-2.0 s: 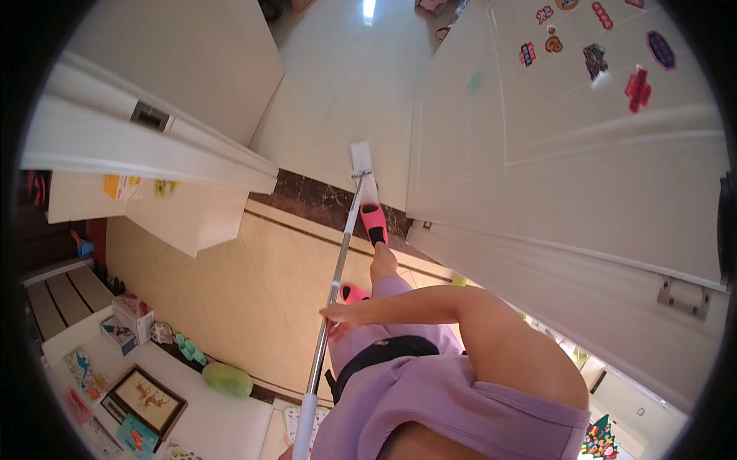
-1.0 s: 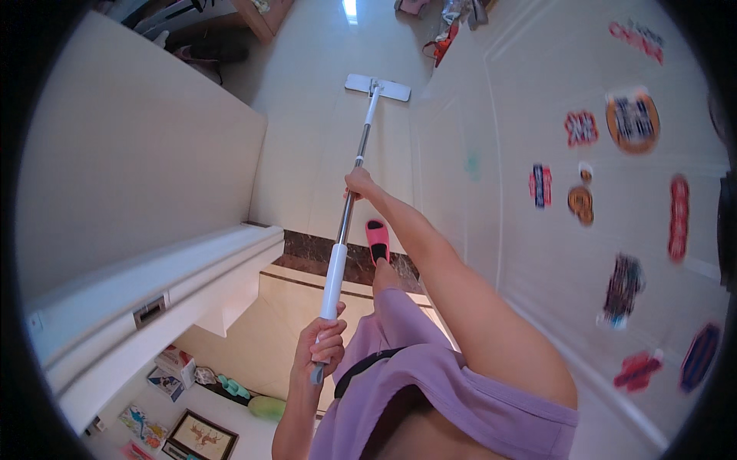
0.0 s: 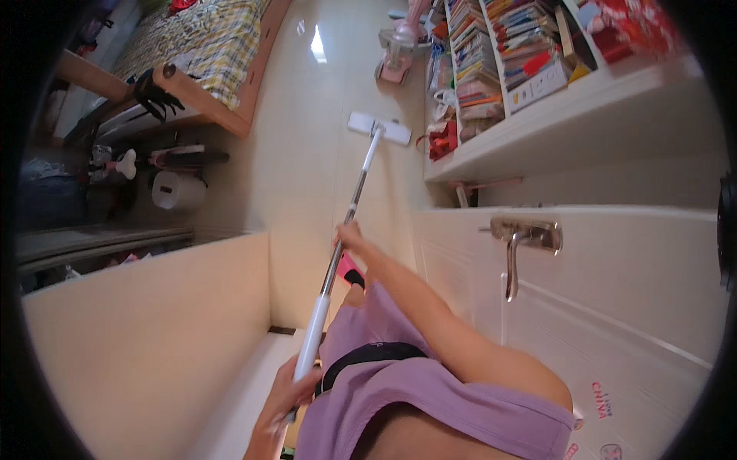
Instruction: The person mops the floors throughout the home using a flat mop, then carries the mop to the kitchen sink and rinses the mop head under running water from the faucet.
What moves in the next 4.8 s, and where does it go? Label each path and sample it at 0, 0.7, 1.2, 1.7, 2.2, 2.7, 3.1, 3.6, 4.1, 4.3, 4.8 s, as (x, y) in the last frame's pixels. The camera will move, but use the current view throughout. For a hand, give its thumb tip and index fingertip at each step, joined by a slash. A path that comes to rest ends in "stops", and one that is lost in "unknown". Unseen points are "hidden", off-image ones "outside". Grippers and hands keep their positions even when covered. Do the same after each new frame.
white flat mop with metal pole: (352, 207) (331, 121) (304, 106) (282, 92) (247, 85) (239, 61) outside outside outside outside outside
left hand: (320, 371)/(318, 360) (252, 247)/(275, 226) (266, 221)/(276, 207) (281, 185)/(278, 179) (166, 158)/(182, 160) (163, 126)/(173, 136) (232, 7)/(235, 11) outside (207, 3)/(211, 17) outside outside
right hand: (338, 224)/(338, 227) (318, 172)/(324, 174) (294, 156)/(304, 153) (283, 129)/(289, 132) (245, 131)/(251, 130) (236, 95)/(239, 98) (268, 24)/(268, 26) outside (266, 29)/(269, 31) (277, 7)/(278, 7) outside

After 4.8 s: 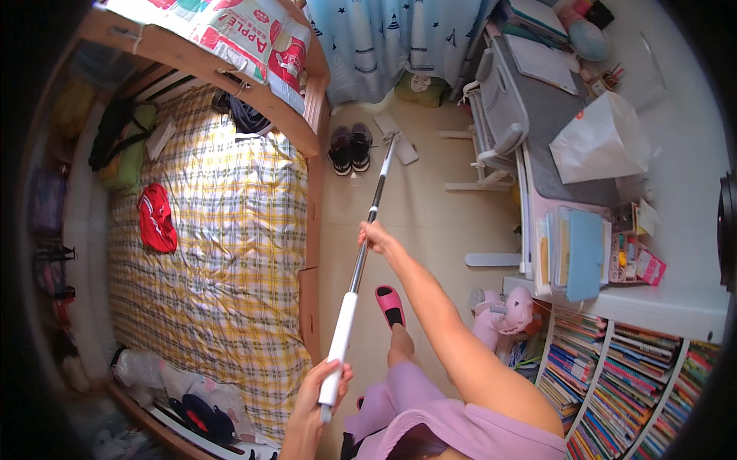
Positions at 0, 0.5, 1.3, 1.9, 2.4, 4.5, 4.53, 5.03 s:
white flat mop with metal pole: (371, 219) (379, 170) (372, 205) (363, 242) (382, 218) (418, 193) (416, 193) (412, 205)
left hand: (336, 365)/(343, 363) (378, 312)/(368, 294) (344, 370)/(340, 359) (278, 434)/(280, 407) (298, 385)/(298, 345) (355, 329)/(352, 294) (349, 336)/(345, 300) (332, 364)/(331, 324)
right hand: (357, 225)/(361, 229) (367, 179)/(369, 186) (364, 219)/(366, 228) (346, 255)/(346, 261) (375, 224)/(374, 232) (406, 198)/(405, 203) (403, 201)/(402, 207) (397, 214)/(397, 218)

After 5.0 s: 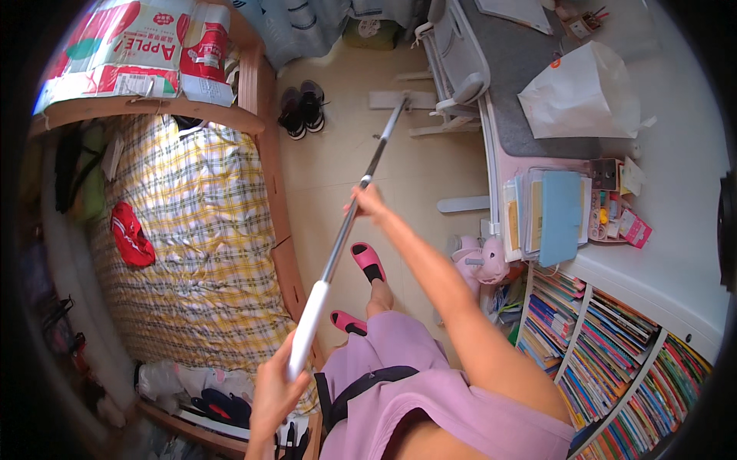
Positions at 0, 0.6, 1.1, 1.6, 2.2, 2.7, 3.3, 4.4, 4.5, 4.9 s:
white flat mop with metal pole: (363, 186) (317, 270) (324, 265) (336, 162) (303, 336) (310, 301) (368, 179) (330, 138) (351, 137) (341, 139)
left hand: (302, 374)/(295, 335) outside/(266, 441) (314, 457)/(313, 437) (340, 342)/(333, 329) outside (231, 426)/(238, 426) (199, 275)/(193, 260) (128, 176)/(139, 172) (149, 174)/(165, 160) (135, 163)/(150, 141)
right hand: (354, 187)/(355, 190) (303, 284)/(316, 282) (318, 295)/(325, 285) (331, 155)/(335, 163) (299, 324)/(300, 329) (308, 284)/(309, 285) (366, 175)/(359, 182) (322, 146)/(321, 151) (347, 145)/(343, 149) (345, 144)/(337, 148)

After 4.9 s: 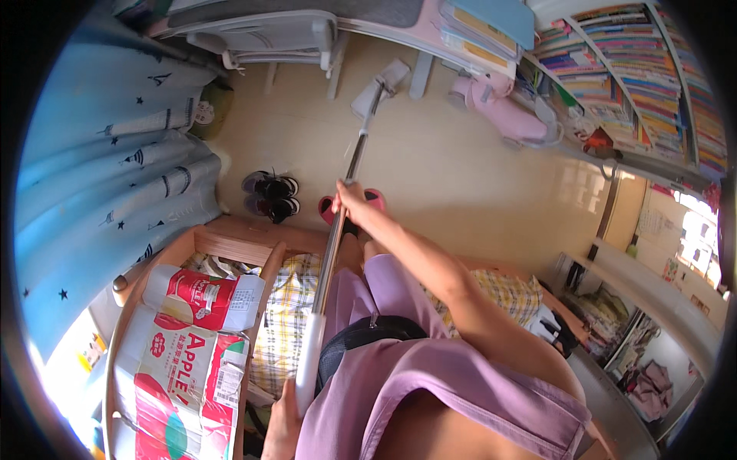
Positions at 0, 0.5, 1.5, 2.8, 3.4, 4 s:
white flat mop with metal pole: (348, 182) (348, 185) (343, 192) (478, 191) (428, 212) (553, 213)
left hand: (316, 395)/(297, 376) (292, 404)/(270, 371) (191, 452)/(183, 400) (366, 335)/(358, 307) (212, 332)/(237, 338) (549, 243)/(551, 262)
right hand: (341, 171)/(343, 180) (334, 177)/(332, 191) (296, 196)/(299, 199) (447, 173)/(445, 177) (378, 196)/(377, 199) (515, 196)/(513, 196)

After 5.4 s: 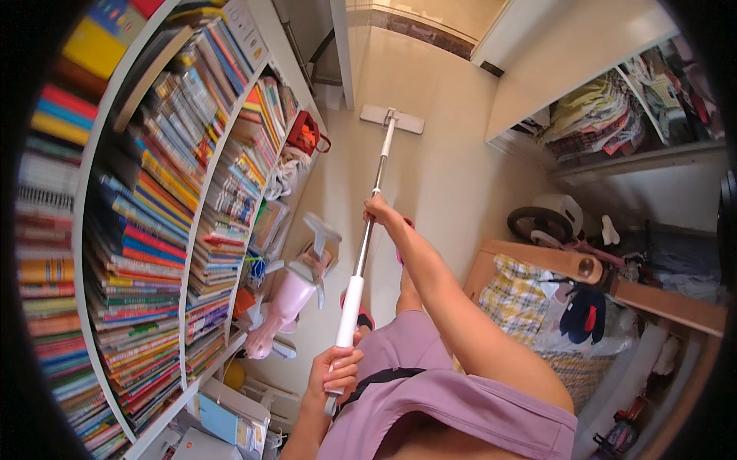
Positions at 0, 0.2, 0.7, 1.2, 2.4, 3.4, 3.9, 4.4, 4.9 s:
white flat mop with metal pole: (375, 193) (395, 138) (420, 110) (410, 133) outside outside outside outside outside
left hand: (352, 346)/(363, 335) (391, 264)/(407, 252) (441, 247)/(438, 246) (375, 272)/(385, 271) outside outside outside outside outside
right hand: (371, 195)/(372, 195) (390, 150)/(392, 152) (393, 141)/(395, 143) (381, 162)/(383, 169) outside outside outside outside outside

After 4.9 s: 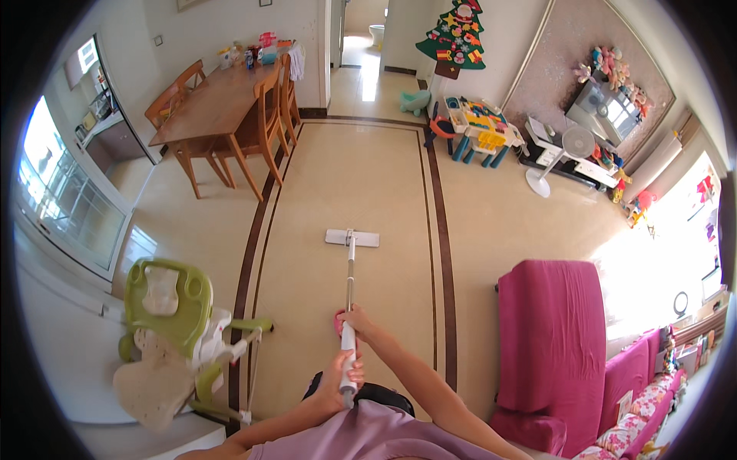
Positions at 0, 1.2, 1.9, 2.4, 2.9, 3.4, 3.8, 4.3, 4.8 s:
white flat mop with metal pole: (350, 287) (352, 88) (360, 57) (365, 44) (364, 35) (366, 28) (366, 23) (367, 19) (365, 14)
left hand: (350, 347)/(358, 351) (347, 87)/(352, 90) (355, 53)/(359, 55) (363, 40)/(366, 42) (362, 30)/(364, 32) (365, 23)/(367, 24) (365, 20)/(366, 20) (368, 16)/(370, 17) (366, 10)/(367, 11)
right hand: (339, 313)/(345, 306) (341, 110)/(345, 110) (352, 71)/(354, 74) (359, 56)/(359, 58) (360, 44)/(361, 47) (362, 37)/(363, 39) (362, 31)/(363, 33) (365, 26)/(366, 28) (362, 20)/(363, 21)

